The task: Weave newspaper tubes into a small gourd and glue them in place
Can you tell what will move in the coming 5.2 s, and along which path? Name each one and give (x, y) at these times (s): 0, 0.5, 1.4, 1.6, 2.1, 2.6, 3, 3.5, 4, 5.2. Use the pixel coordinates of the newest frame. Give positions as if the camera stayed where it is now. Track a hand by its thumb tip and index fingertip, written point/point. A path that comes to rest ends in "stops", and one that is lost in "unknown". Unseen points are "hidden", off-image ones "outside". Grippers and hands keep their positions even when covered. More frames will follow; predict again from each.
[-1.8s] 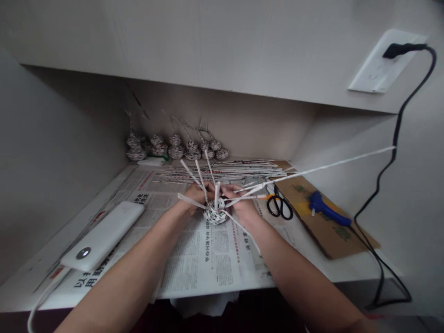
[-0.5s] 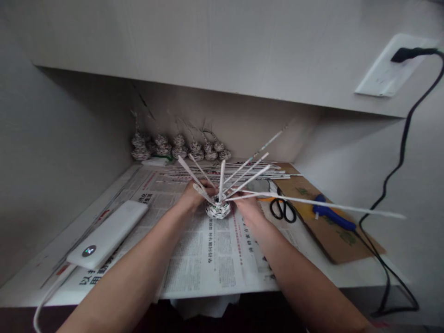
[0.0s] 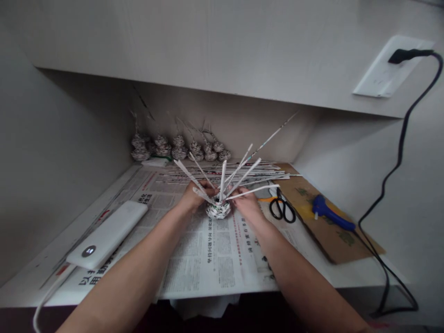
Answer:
left hand: (220, 191)/(217, 191) (217, 190)/(213, 189) (222, 195)/(222, 191) (220, 195)/(222, 192) (219, 195)/(220, 192) (223, 199)/(220, 195) (223, 199)/(221, 195) (223, 203)/(223, 200) (222, 197)/(221, 194) (221, 186)/(217, 181)

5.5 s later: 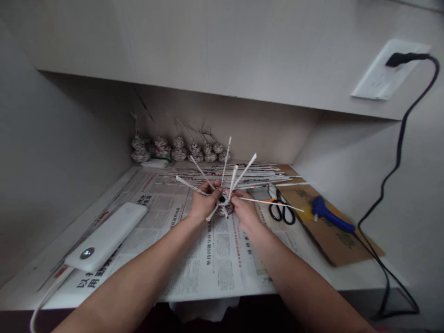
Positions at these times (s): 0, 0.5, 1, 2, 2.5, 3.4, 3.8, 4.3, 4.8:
left hand: (225, 188)/(220, 185) (214, 200)/(216, 188) (214, 184)/(208, 191) (219, 187)/(213, 188) (218, 186)/(214, 188) (216, 188)/(212, 189) (217, 187)/(211, 192) (226, 198)/(223, 194) (227, 196)/(218, 194)
right hand: (226, 189)/(225, 194) (226, 190)/(229, 197) (225, 192)/(226, 196) (224, 193)/(226, 197) (223, 193)/(226, 198) (227, 192)/(233, 198) (232, 189)/(238, 196) (223, 196)/(226, 197) unknown

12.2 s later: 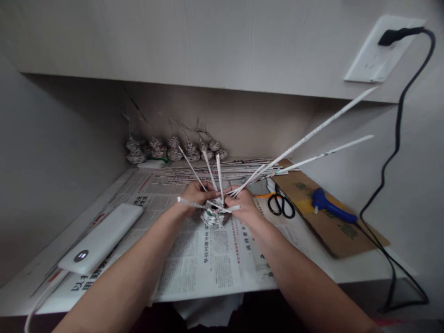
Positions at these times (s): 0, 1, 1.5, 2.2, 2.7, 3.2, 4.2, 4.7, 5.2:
woven newspaper gourd with protruding tube spokes: (215, 214) (216, 203) (216, 204) (215, 206) stops
left hand: (224, 195)/(215, 193) (218, 187)/(216, 184) (214, 187)/(213, 183) (215, 191)/(215, 184) (220, 195)/(215, 195) (222, 193)/(220, 193) (225, 195)/(221, 190) (222, 195)/(219, 191) (220, 191)/(217, 188)
right hand: (221, 195)/(222, 195) (222, 184)/(225, 191) unknown

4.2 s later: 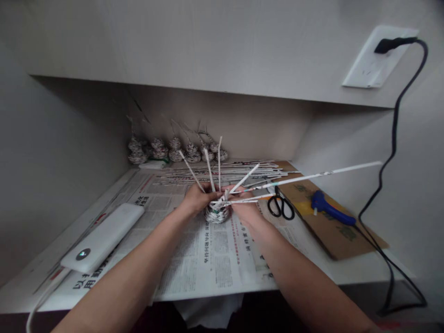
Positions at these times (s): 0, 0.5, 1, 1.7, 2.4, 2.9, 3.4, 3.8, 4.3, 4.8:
left hand: (226, 196)/(222, 191) (223, 196)/(220, 192) (221, 192)/(218, 189) (222, 194)/(218, 191) (223, 193)/(218, 191) (224, 195)/(218, 192) (218, 192)/(215, 189) (217, 189)/(214, 187) (220, 194)/(220, 190) (223, 194)/(220, 193)
right hand: (222, 193)/(223, 190) (221, 188)/(227, 189) (224, 184)/(229, 192) (226, 190)/(229, 193) (225, 188)/(228, 191) (224, 190)/(228, 192) (222, 189)/(223, 192) (222, 188)/(224, 195) (224, 189)/(221, 192) (226, 190)/(226, 193)

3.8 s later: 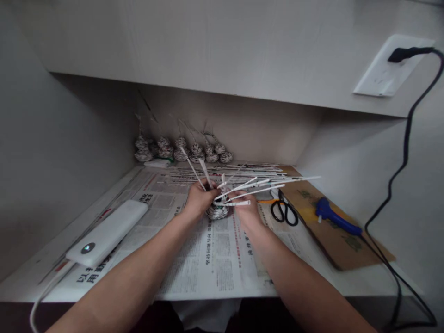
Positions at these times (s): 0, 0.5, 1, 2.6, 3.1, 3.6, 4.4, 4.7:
woven newspaper gourd with protruding tube spokes: (219, 207) (220, 212) (222, 212) (227, 215) (228, 215) (228, 215) (225, 214) (220, 205)
left hand: (221, 191)/(218, 188) (224, 196)/(224, 192) (227, 196)/(224, 195) (230, 199)/(231, 196) (234, 198)/(233, 196) (235, 201)/(230, 196) (231, 200)/(227, 196) (224, 189)/(217, 189)

